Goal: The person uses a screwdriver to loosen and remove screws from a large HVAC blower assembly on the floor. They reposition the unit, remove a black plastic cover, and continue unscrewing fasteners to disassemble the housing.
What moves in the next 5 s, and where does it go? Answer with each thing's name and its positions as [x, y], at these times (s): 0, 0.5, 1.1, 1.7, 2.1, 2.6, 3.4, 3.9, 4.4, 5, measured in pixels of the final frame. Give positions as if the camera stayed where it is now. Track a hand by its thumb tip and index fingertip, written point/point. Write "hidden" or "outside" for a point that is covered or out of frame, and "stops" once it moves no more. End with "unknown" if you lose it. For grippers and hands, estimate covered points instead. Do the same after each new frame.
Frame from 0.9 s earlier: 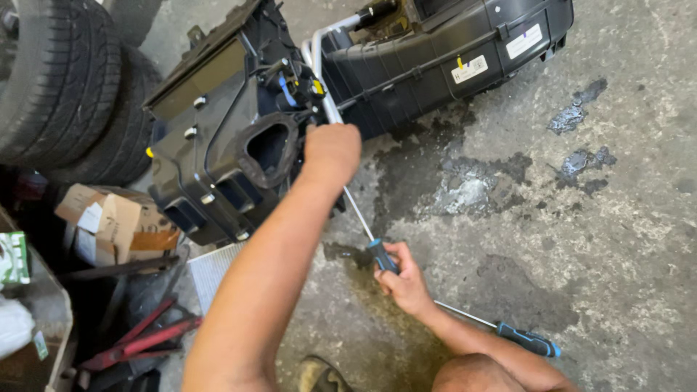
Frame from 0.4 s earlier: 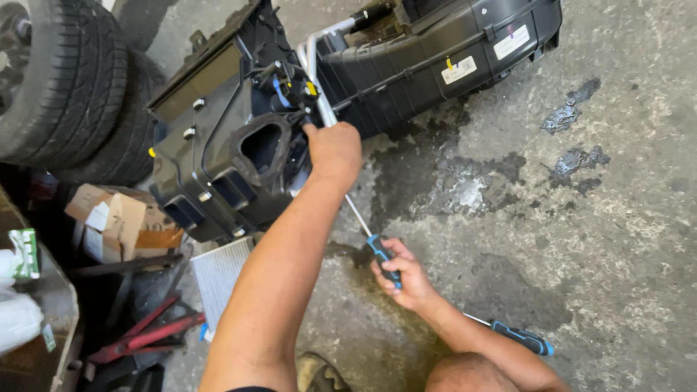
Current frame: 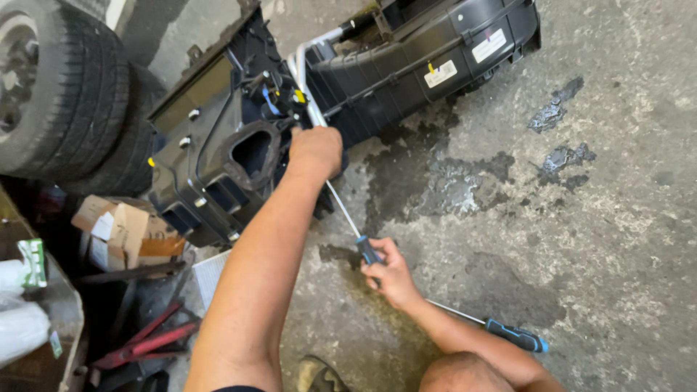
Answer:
screwdriver with black and blue handle: [358, 235] [386, 239] [392, 221] [428, 202] [461, 201] [468, 220] [450, 225] stops
large black HVAC blower assembly: [286, 111] [286, 111] [286, 111] [286, 111] [286, 111] [286, 111] [286, 111] [255, 79] [234, 111] [207, 82]
left hand: [327, 152]/[328, 150] [337, 147]/[336, 146] [333, 148]/[335, 139] [364, 156]/[348, 138] [389, 212]/[386, 201] [283, 304]/[288, 286] [241, 261]/[243, 257] [252, 215]/[257, 210] [254, 206]/[259, 194] [208, 167]/[221, 163]
right hand: [363, 266]/[366, 243] [392, 268]/[395, 245] [397, 253]/[401, 232] [426, 232]/[435, 212] [459, 234]/[470, 215] [479, 251]/[488, 226] [297, 157]/[291, 125] [298, 68]/[315, 50] [307, 64]/[330, 51] outside

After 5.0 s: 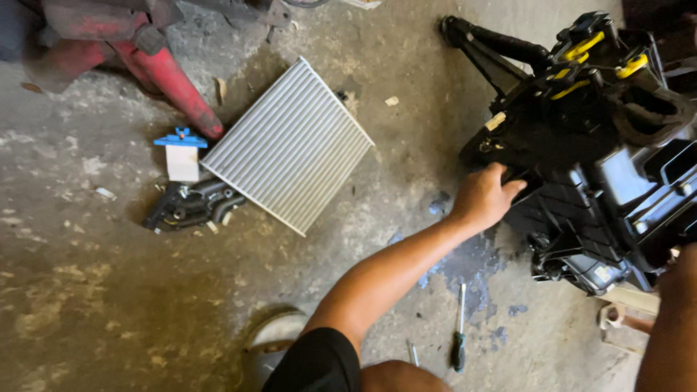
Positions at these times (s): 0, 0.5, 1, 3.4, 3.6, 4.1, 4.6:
large black HVAC blower assembly: [594, 158] [604, 162] [604, 167] [576, 175] [583, 175] [585, 189] [659, 258]
left hand: [530, 179]/[507, 166] [546, 174]/[524, 153] [552, 177]/[534, 157] [555, 234]/[527, 229] [476, 159]/[458, 163] [486, 190]/[461, 178] [558, 285]/[504, 252]
right hand: outside/[677, 208] outside outside outside/[695, 178] outside [678, 242]/[688, 241] outside

